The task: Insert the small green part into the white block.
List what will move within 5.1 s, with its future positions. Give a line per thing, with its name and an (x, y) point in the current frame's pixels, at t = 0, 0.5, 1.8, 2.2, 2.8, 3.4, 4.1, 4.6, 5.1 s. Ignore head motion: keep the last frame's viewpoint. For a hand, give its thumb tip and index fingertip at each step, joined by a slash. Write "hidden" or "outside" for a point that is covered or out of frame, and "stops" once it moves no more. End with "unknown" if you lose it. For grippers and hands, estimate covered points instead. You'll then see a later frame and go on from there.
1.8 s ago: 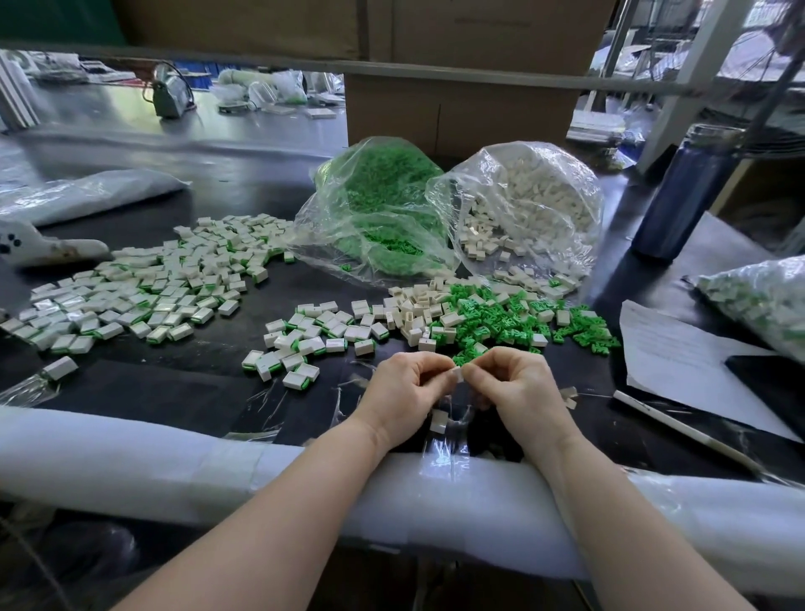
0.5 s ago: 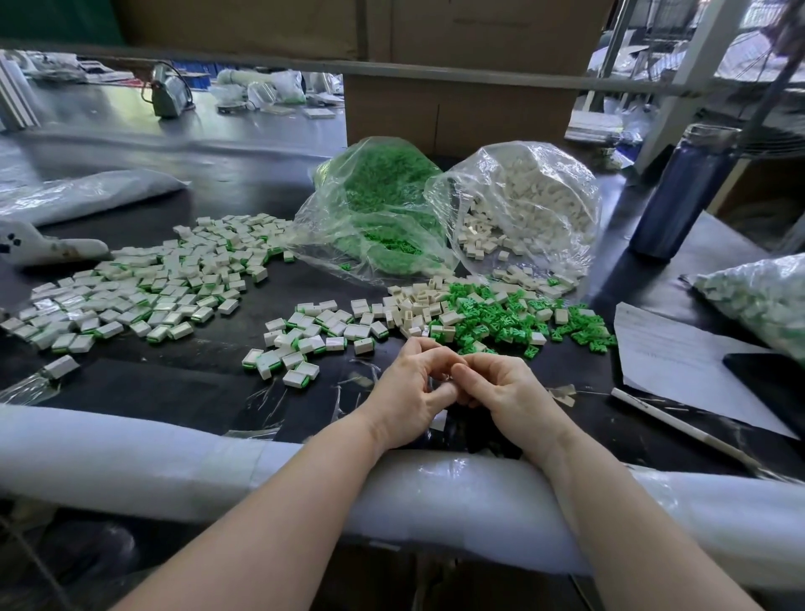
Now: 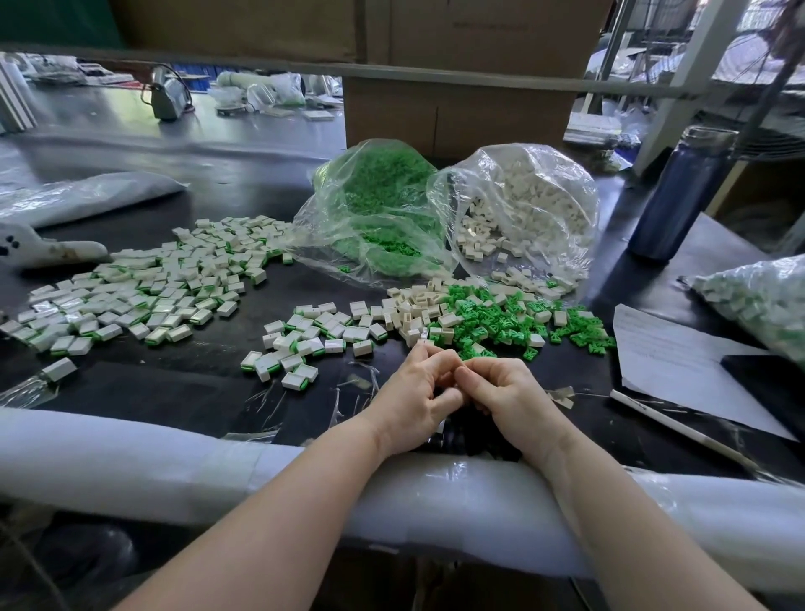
left hand: (458, 388)/(468, 382) (458, 387)/(466, 383) (466, 392)/(469, 389) (464, 391)/(469, 385) (463, 389)/(468, 384) (466, 391)/(471, 387) (456, 374)/(458, 369) (405, 349)/(420, 338) (406, 355)/(394, 312)
right hand: (451, 370)/(439, 385) (451, 367)/(438, 387) (451, 368)/(441, 388) (452, 368)/(438, 386) (451, 365)/(439, 388) (452, 369)/(441, 391) (453, 373)/(456, 373) (490, 350)/(487, 356) (489, 361)/(483, 357)

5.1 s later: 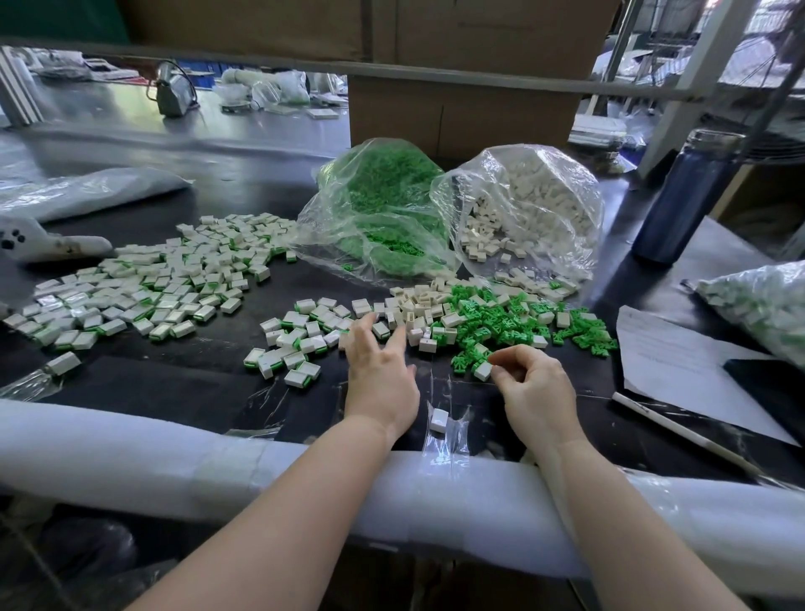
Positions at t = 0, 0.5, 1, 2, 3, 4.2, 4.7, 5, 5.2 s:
white block: (428, 345) (432, 360) (430, 372) (455, 378) (459, 391) (456, 382) (459, 377) stops
left hand: (408, 354)/(398, 311) (428, 357)/(428, 347) (440, 362)/(434, 355) (462, 381)/(456, 373) (460, 388)/(464, 386) (458, 378)/(461, 379) (463, 376)/(470, 371) (460, 381)/(467, 381) (454, 374)/(467, 372)
right hand: (491, 362)/(485, 358) (462, 374)/(453, 359) (470, 364)/(472, 369) (463, 370)/(464, 367) (460, 390)/(464, 374) (460, 375)/(463, 384) (458, 371)/(464, 376) (454, 379)/(461, 384) (463, 360)/(461, 361)

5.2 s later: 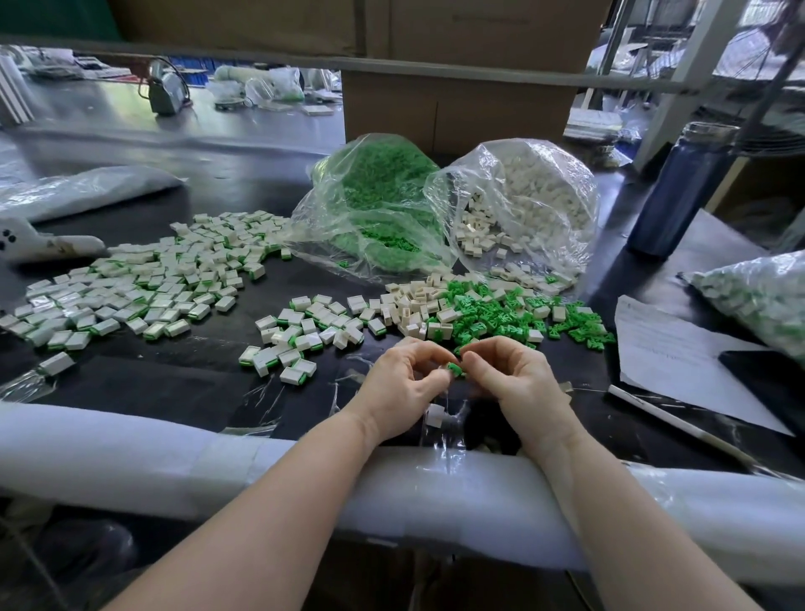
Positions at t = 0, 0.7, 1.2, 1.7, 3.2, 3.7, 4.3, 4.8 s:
left hand: (449, 369)/(462, 367) (460, 389)/(472, 380) (463, 392)/(472, 380) (458, 372)/(459, 368) (430, 355)/(428, 323) (429, 354)/(425, 328) (427, 359)/(424, 346) (445, 363)/(455, 359)
right hand: (459, 355)/(456, 356) (447, 366)/(438, 384) (447, 365)/(437, 388) (453, 365)/(453, 361) (457, 368)/(450, 347) (464, 373)/(466, 372) (468, 370)/(462, 365) (465, 363)/(467, 357)

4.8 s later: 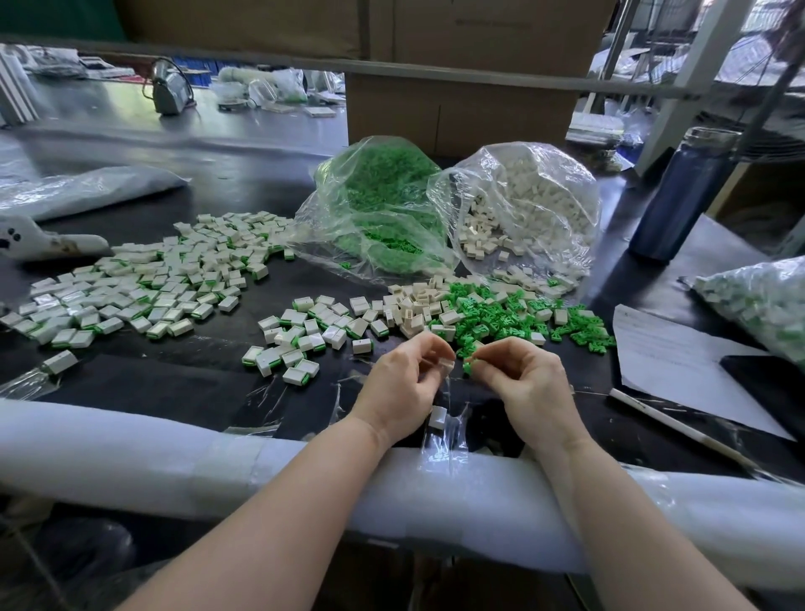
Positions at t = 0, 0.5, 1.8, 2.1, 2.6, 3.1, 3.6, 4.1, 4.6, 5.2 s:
white block: (445, 364) (457, 378) (455, 399) (454, 380) (457, 378) (457, 374) (455, 374) hidden hidden (458, 368)
left hand: (447, 365)/(457, 361) (459, 379)/(460, 371) (456, 391)/(464, 387) (468, 389)/(467, 370) (456, 372)/(461, 367) (457, 371)/(463, 365) (455, 377)/(463, 378) (465, 381)/(473, 374) (460, 387)/(474, 379) (464, 372)/(469, 366)
right hand: (467, 365)/(470, 359) (463, 369)/(463, 365) (457, 395)/(459, 385) (461, 373)/(467, 370) (462, 369)/(463, 377) (458, 371)/(464, 378) (453, 373)/(462, 379) (450, 363)/(436, 373) (453, 368)/(440, 381) (468, 350)/(456, 356)

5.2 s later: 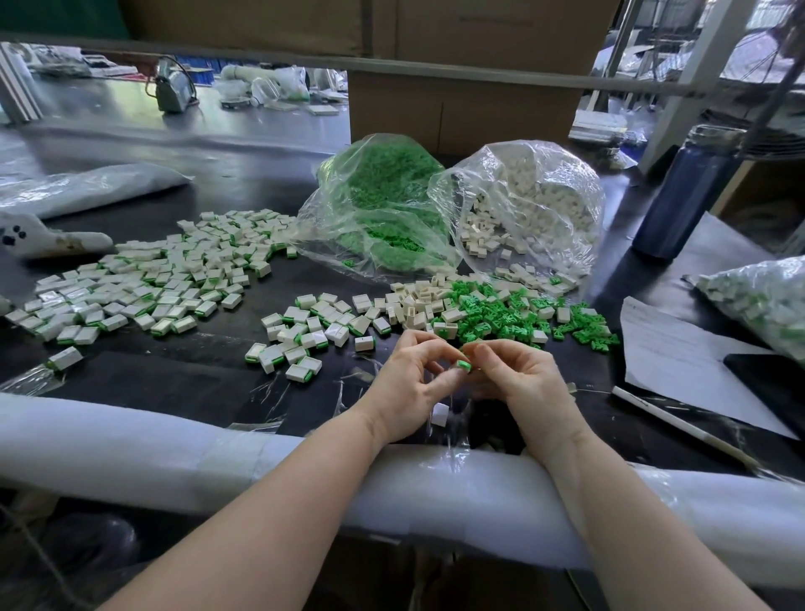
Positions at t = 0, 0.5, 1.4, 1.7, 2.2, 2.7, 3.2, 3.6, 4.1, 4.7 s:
white block: hidden hidden hidden hidden (452, 370) (435, 352) (437, 357) (445, 364) (454, 369) (456, 372)
small green part: hidden hidden hidden hidden (439, 367) hidden hidden hidden (469, 367) (464, 370)
left hand: (466, 369)/(471, 364) (466, 368)/(468, 364) (406, 349)/(379, 319) (426, 354)/(425, 342) (457, 374)/(460, 349) (440, 354)/(437, 348) (444, 361)/(451, 349) (452, 365)/(450, 360) (456, 369)/(457, 369) (457, 372)/(457, 371)
right hand: (470, 347)/(458, 354) (464, 358)/(465, 364) (500, 360)/(500, 335) (472, 368)/(466, 345) (452, 373)/(453, 356) (451, 369)/(428, 350) (463, 375)/(459, 363) (475, 362)/(465, 348) (465, 366)/(472, 357) (466, 370)/(472, 368)

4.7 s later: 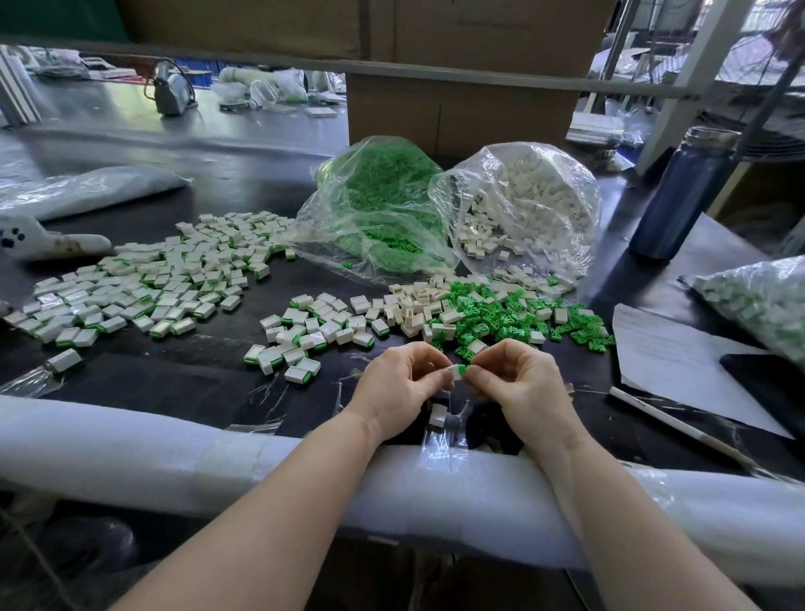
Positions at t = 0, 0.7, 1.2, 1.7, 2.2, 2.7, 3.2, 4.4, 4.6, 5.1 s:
left hand: (455, 373)/(455, 372) (449, 375)/(459, 372) (453, 377)/(463, 374) (457, 362)/(458, 361) (455, 378)/(458, 380) (459, 384)/(459, 383) (457, 370)/(465, 366) (459, 383)/(472, 377) stops
right hand: (464, 371)/(470, 369) (457, 382)/(465, 375) (454, 382)/(464, 375) (465, 365)/(466, 365) (458, 376)/(462, 385) (456, 385)/(461, 392) (452, 374)/(463, 377) (453, 370)/(441, 382) stops

